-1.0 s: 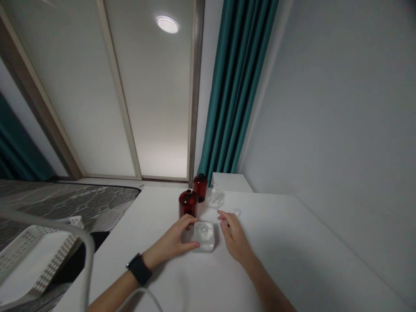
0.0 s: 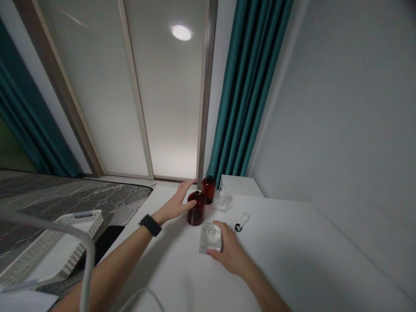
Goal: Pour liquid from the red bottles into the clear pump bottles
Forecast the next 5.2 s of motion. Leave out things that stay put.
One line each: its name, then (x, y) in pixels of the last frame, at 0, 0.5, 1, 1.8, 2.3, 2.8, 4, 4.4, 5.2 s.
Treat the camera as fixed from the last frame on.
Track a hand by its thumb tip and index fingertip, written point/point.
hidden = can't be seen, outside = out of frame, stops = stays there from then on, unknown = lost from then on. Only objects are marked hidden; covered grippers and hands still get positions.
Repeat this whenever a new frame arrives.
red bottle: (196, 208) (193, 214) (195, 224) (196, 226) (200, 232) (204, 235) (205, 239) (204, 238) (203, 236)
clear square bottle: (211, 237) (210, 237) (215, 232) (220, 235) (228, 236) (232, 242) (231, 246) (231, 241) (228, 237)
left hand: (196, 200)/(198, 180) (198, 211)/(197, 198) (200, 223)/(194, 204) (204, 231)/(198, 210) (211, 250)/(209, 218) (213, 253)/(214, 226) (209, 248)/(215, 229) (210, 247)/(214, 227) (210, 244)/(211, 222)
right hand: (211, 252)/(211, 224) (210, 253)/(212, 225) (211, 244)/(219, 220) (214, 245)/(225, 215) (225, 246)/(236, 212) (227, 253)/(236, 216) (226, 256)/(219, 231) (226, 254)/(218, 229) (224, 248)/(215, 223)

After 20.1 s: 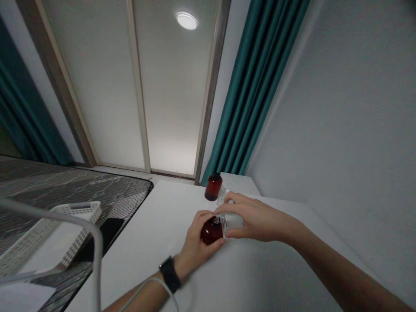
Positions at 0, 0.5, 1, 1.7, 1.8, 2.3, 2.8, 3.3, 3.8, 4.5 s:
left hand: (222, 236)/(217, 216) (223, 240)/(217, 218) (224, 242)/(218, 218) (224, 243)/(219, 219) (224, 244)/(219, 219) (225, 246)/(220, 219) (225, 245)/(221, 219) (225, 245)/(221, 218) (225, 245)/(221, 218) (221, 237)/(215, 216)
right hand: (227, 237)/(214, 217) (229, 239)/(214, 218) (229, 240)/(214, 220) (230, 241)/(214, 221) (231, 241)/(214, 221) (232, 241)/(214, 222) (231, 240)/(213, 221) (232, 239)/(213, 221) (232, 238)/(212, 221) (229, 228)/(226, 199)

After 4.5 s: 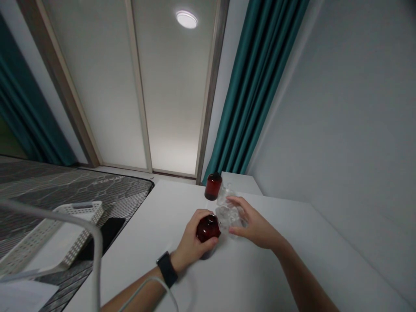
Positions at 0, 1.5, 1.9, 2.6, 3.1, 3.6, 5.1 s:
clear square bottle: (231, 218) (230, 219) (232, 218) (222, 196) (216, 195) stops
left hand: (219, 238)/(213, 216) (211, 228)/(211, 208) (211, 228)/(213, 210) (211, 221)/(210, 206) (210, 200)/(212, 180) (211, 199)/(215, 179) (209, 203)/(216, 178)
right hand: (227, 229)/(225, 199) (236, 217)/(234, 205) (234, 216)/(237, 204) (221, 203)/(229, 189) (214, 203)/(221, 188) (217, 201)/(220, 185) (219, 204)/(218, 185)

